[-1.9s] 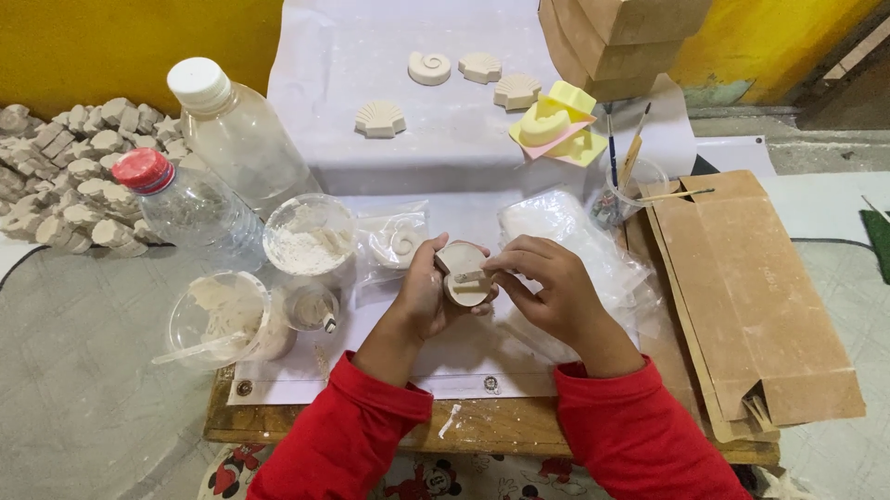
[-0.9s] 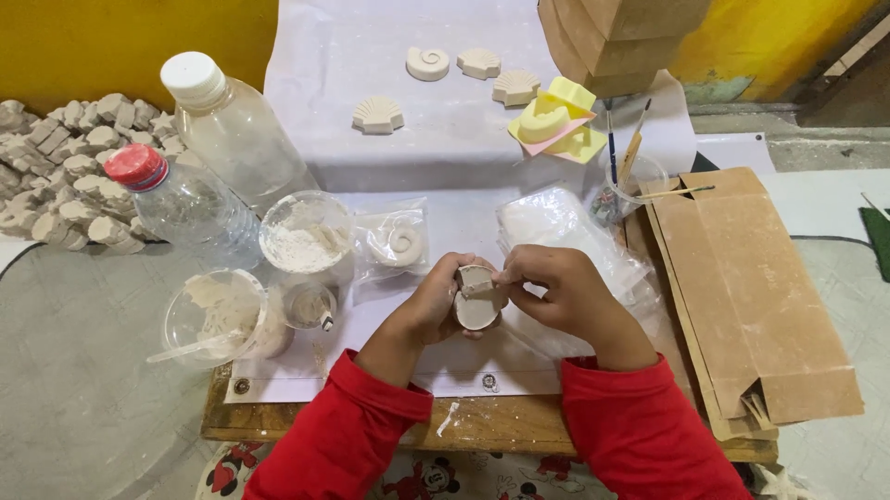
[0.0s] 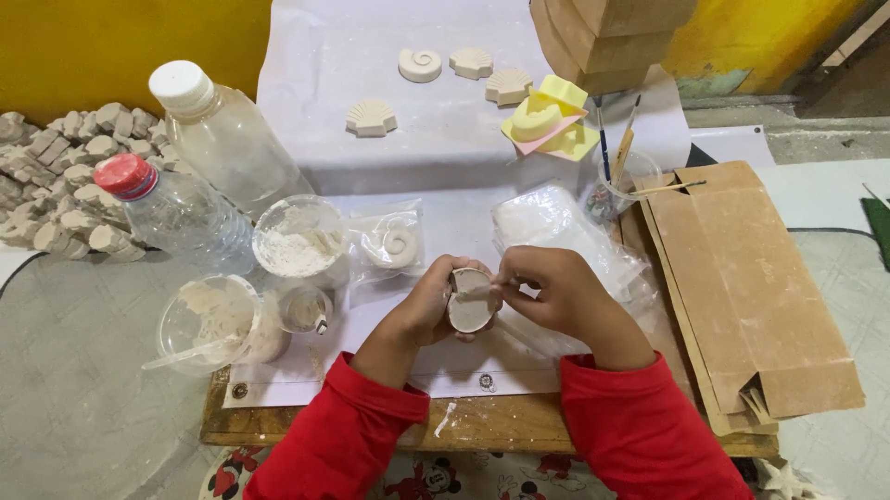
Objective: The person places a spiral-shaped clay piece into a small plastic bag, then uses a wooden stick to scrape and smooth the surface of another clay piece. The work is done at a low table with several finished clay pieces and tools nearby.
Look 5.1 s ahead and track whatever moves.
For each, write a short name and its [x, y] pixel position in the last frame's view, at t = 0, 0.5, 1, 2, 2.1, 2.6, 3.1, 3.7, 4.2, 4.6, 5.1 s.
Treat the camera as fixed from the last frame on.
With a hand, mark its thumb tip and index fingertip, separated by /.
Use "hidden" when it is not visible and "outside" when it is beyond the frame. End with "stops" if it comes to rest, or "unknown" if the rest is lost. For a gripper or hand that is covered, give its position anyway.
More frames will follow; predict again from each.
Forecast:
spiral shell-shaped clay piece: [470, 300] [472, 305] [472, 309] [475, 319] [477, 318] [476, 318] [470, 313] [467, 305] [460, 297] [464, 303] [465, 307]
flat wooden stick: [478, 292] [484, 295] [483, 283] [494, 298] [487, 286] [490, 295] [487, 304] [491, 295] [487, 295] [489, 289] [495, 299]
left hand: [472, 258]/[492, 280] [476, 261]/[495, 285] [480, 265]/[494, 294] [485, 277]/[498, 307] [488, 277]/[502, 313] [486, 278]/[499, 307] [475, 267]/[495, 296] [471, 259]/[496, 287] [457, 251]/[488, 274] [465, 256]/[494, 282] [469, 260]/[494, 287]
right hand: [497, 284]/[503, 287] [507, 292]/[516, 294] [505, 280]/[507, 283] [519, 292]/[520, 292] [513, 283]/[513, 285] [514, 288]/[518, 290] [512, 298]/[514, 301] [518, 292]/[519, 292] [513, 293]/[517, 296] [516, 286]/[520, 289] [523, 293]/[525, 298]

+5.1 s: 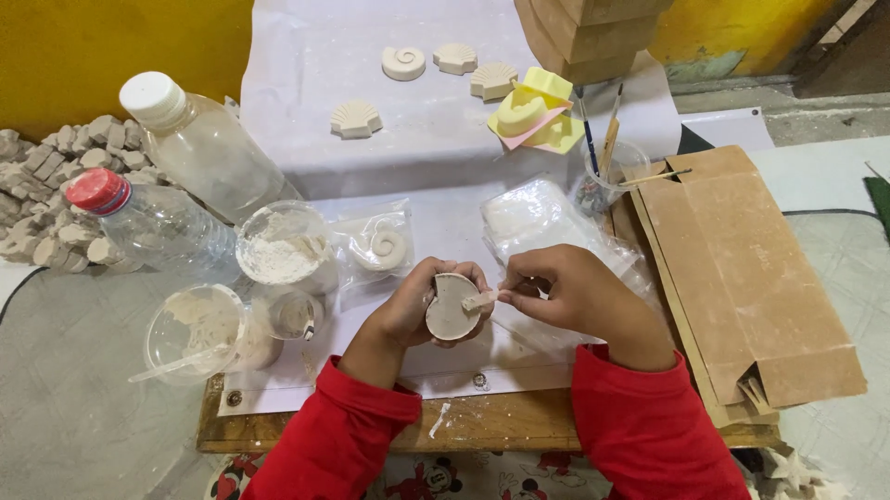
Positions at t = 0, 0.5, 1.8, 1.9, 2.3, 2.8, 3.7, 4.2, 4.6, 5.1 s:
spiral shell-shaped clay piece: [453, 307] [462, 315] [453, 289] [455, 290] [453, 288] [453, 287] [453, 291] [453, 289] [449, 281] [409, 266]
flat wooden stick: [481, 299] [471, 283] [454, 290] [455, 297] [451, 293] [449, 303] [449, 300] [451, 297] [453, 305] [424, 290]
left hand: [455, 260]/[482, 286] [471, 272]/[494, 299] [446, 250]/[474, 262] [448, 253]/[476, 263] [444, 249]/[475, 262] [444, 252]/[472, 265] [445, 249]/[476, 264] [444, 247]/[475, 265] [436, 246]/[469, 252] [374, 250]/[410, 233]
right hand: [510, 291]/[511, 296] [499, 282]/[501, 285] [479, 281]/[489, 295] [481, 285]/[490, 297] [478, 287]/[477, 291] [476, 293]/[468, 301] [480, 286]/[475, 300] [480, 287]/[475, 296] [479, 290]/[481, 300] [451, 297]/[444, 289]

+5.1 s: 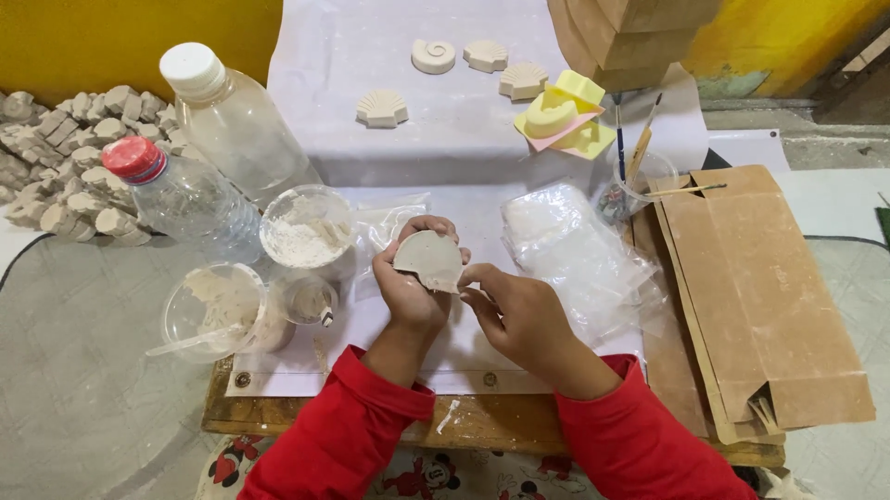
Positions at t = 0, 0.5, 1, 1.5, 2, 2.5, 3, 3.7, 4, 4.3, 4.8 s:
spiral shell-shaped clay piece: [430, 260] [417, 259] [418, 261] [421, 261] [430, 262] [442, 265] [451, 270] [464, 279] [468, 285] stops
flat wooden stick: [445, 285] [440, 286] [442, 290] [446, 289] [463, 269] [473, 267] [473, 283] [484, 270] stops
left hand: [396, 241]/[433, 227] [381, 245]/[417, 229] [380, 246]/[414, 229] [386, 245]/[425, 229] [404, 238]/[440, 230] [416, 238]/[462, 238] [430, 241]/[473, 248] [451, 242]/[480, 260] [461, 246]/[486, 268] stops
right hand: [472, 294]/[464, 285] [466, 291]/[466, 290] [467, 294]/[464, 297] [473, 291]/[470, 298] [485, 275]/[482, 280] [498, 270]/[493, 274] [501, 284]/[496, 288] [514, 271]/[509, 275] [516, 272]/[511, 278] [518, 271]/[515, 274] [514, 267]/[510, 284]

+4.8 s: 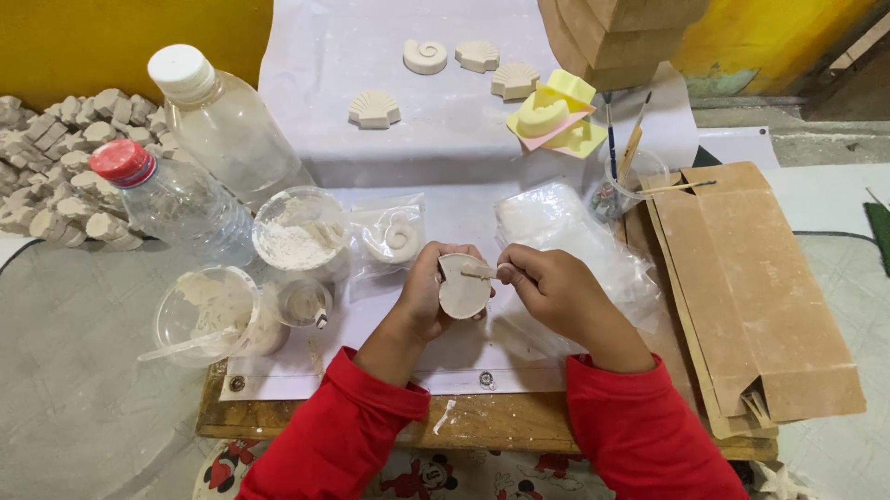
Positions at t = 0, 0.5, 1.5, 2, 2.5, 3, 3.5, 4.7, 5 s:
spiral shell-shaped clay piece: [464, 285] [459, 280] [458, 280] [462, 285] [464, 286] [470, 306] [460, 276] [446, 261] [449, 262]
flat wooden stick: [480, 271] [478, 267] [482, 270] [473, 278] [488, 269] [490, 277] [490, 252] [472, 268] [473, 273]
left hand: [458, 244]/[477, 269] [451, 239]/[473, 259] [449, 242]/[472, 263] [456, 246]/[477, 269] [460, 247]/[479, 272] [479, 262]/[495, 288] [447, 242]/[478, 254] [425, 248]/[451, 241] [425, 251]/[454, 246]
right hand: [508, 266]/[505, 284] [503, 265]/[496, 266] [511, 274]/[508, 275] [504, 282]/[500, 283] [515, 272]/[509, 270] [512, 266]/[507, 271] [526, 260]/[502, 251] [502, 265]/[480, 263] [507, 268]/[486, 268]

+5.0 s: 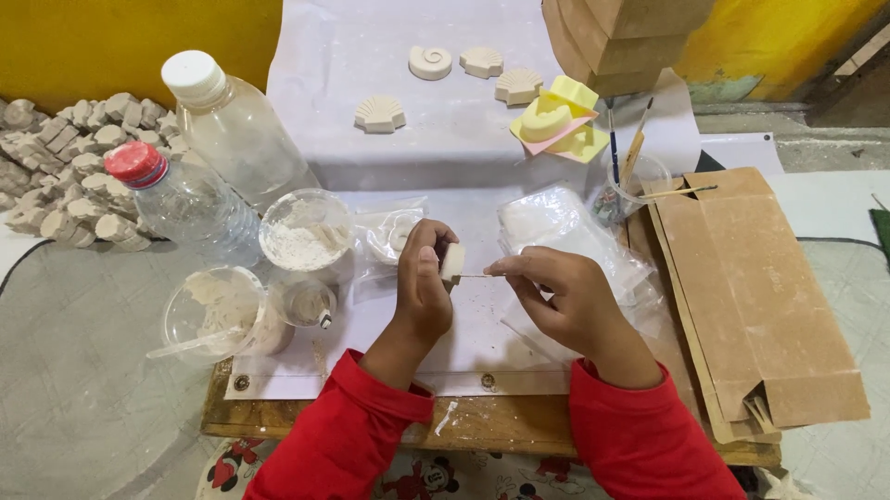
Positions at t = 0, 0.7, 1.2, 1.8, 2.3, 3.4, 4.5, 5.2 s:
flat wooden stick: [476, 275] [464, 256] [457, 269] [474, 270] [467, 278] [467, 267] [466, 278] [470, 266]
left hand: [429, 253]/[457, 248] [423, 235]/[459, 242] [435, 240]/[468, 249] [434, 239]/[465, 249] [444, 242]/[474, 257] [435, 238]/[466, 255] stops
right hand: [510, 270]/[489, 270] [509, 257]/[484, 248] [492, 271]/[476, 272] [502, 267]/[490, 275] [497, 274]/[499, 286] [498, 269]/[493, 274] [494, 273]/[491, 278] [498, 266]/[500, 269]

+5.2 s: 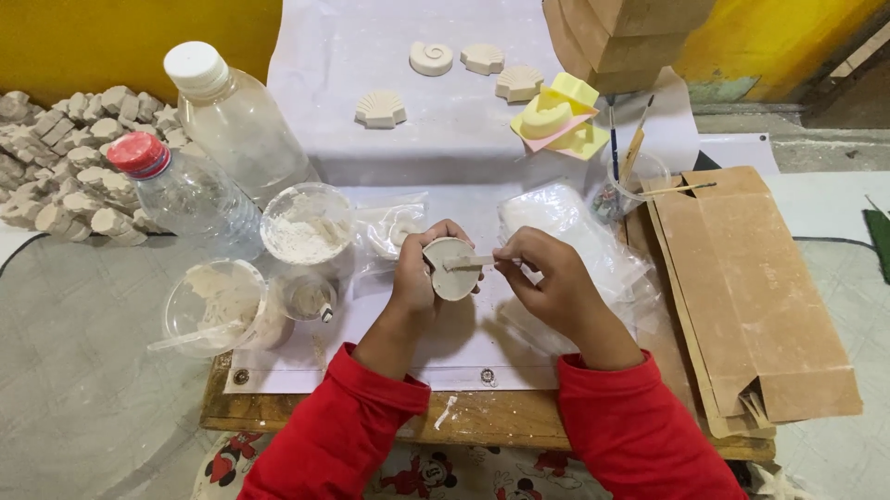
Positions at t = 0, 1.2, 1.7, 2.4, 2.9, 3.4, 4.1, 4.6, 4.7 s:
flat wooden stick: [470, 261] [467, 273] [475, 270] [478, 276] [480, 279] [472, 286] stops
right hand: [498, 261]/[499, 264] [497, 274]/[496, 279] [505, 272]/[504, 273] [510, 273]/[508, 274] [512, 280]/[507, 281] [508, 286]/[501, 286] [506, 277]/[501, 277] [514, 275]/[513, 284] [503, 275]/[502, 289]

